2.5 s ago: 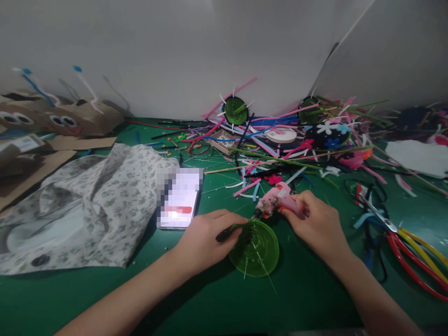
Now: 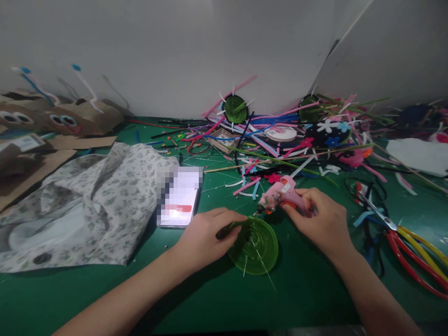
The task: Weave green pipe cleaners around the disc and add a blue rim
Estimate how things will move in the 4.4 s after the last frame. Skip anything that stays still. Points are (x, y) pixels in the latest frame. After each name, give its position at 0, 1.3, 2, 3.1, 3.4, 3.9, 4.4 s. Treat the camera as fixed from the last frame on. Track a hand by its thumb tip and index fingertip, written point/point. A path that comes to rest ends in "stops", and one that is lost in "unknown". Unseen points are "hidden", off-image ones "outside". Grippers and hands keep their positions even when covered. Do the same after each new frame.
pink hot glue gun: (283, 192) (284, 195) (293, 194) stops
long green pipe cleaner: hidden hidden hidden hidden (325, 172) (326, 213) (330, 220)
right hand: (289, 204)/(309, 214) (290, 206)/(309, 210) (295, 204)/(309, 203) (244, 154)/(246, 154) (274, 158)/(255, 145) (288, 205)/(274, 201) (288, 216)/(280, 219)

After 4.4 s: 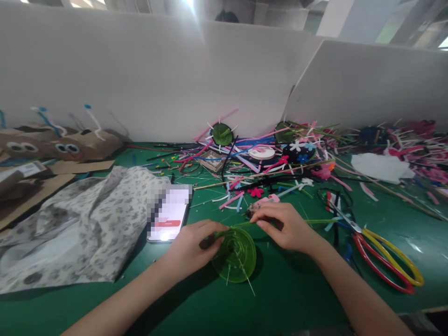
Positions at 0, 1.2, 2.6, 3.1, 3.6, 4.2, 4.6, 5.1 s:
green woven pipe cleaner disc: (234, 255) (233, 251) (237, 243) (237, 245) (238, 244) (237, 247) (233, 240) (230, 237)
long green pipe cleaner: (290, 222) (287, 223) (284, 220) (287, 221) (287, 220) (290, 222) (281, 220) (280, 220)
right hand: (260, 222)/(253, 225) (246, 225)/(240, 226) (249, 229)/(242, 230) (250, 229)/(246, 233) (250, 229)/(246, 237) (248, 233)/(245, 236) (243, 224)/(241, 219) (262, 205)/(266, 205)

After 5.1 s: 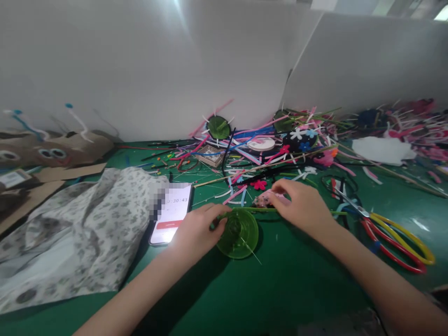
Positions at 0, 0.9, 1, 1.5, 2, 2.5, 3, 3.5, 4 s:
pink hot glue gun: (273, 198) (282, 175) stops
green woven pipe cleaner disc: (237, 233) (235, 220) (235, 220) (236, 221) (236, 222) (239, 223) (236, 220) (237, 225) (237, 228)
left hand: (222, 218)/(232, 211) (220, 210)/(227, 202) (220, 210)/(228, 203) (221, 211)/(229, 202) (222, 213)/(232, 203) (223, 213)/(233, 206) (222, 209)/(227, 202) (224, 209)/(229, 206) (224, 210)/(230, 207)
right hand: (268, 197)/(272, 197) (241, 200)/(236, 197) (240, 203)/(233, 201) (240, 203)/(237, 203) (244, 202)/(238, 202) (246, 201)/(242, 201) (245, 202)/(241, 201) stops

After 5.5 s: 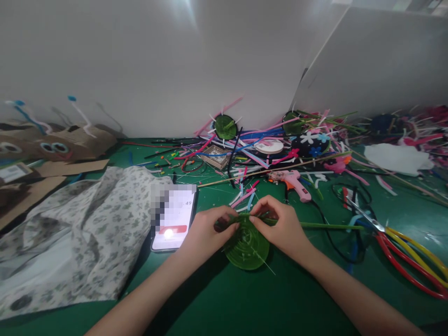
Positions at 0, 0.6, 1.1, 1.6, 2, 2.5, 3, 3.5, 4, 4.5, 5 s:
right hand: (254, 217)/(255, 214) (253, 214)/(262, 219) (255, 213)/(265, 213) (256, 211)/(275, 213) (257, 211)/(276, 212) (256, 212)/(274, 210) (253, 217)/(269, 213) stops

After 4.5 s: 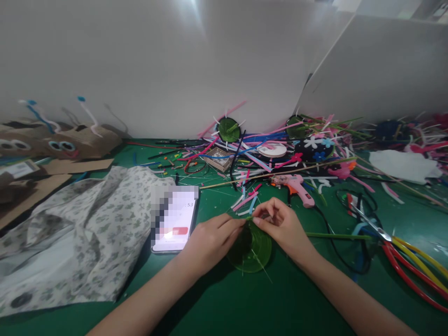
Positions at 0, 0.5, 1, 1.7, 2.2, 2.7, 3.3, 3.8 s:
right hand: (255, 219)/(273, 218) (254, 221)/(271, 219) (255, 221)/(271, 218) (253, 223)/(267, 219) (253, 223)/(268, 220) (253, 222)/(268, 220) (252, 224)/(265, 219) (253, 224)/(263, 218)

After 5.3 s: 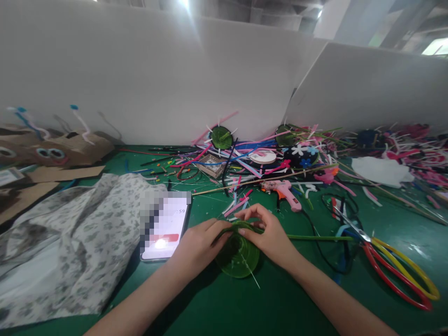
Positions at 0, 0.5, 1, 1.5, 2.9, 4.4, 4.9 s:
left hand: (228, 233)/(233, 228) (228, 235)/(233, 227) (232, 232)/(230, 221) (206, 213)/(241, 216) (231, 250)/(245, 222) (229, 252)/(248, 227) (224, 227)/(230, 213)
right hand: (242, 230)/(249, 222) (244, 227)/(249, 220) (243, 227)/(246, 221) (250, 218)/(251, 213) (246, 218)/(261, 214) (248, 222)/(263, 220) (261, 204)/(271, 205)

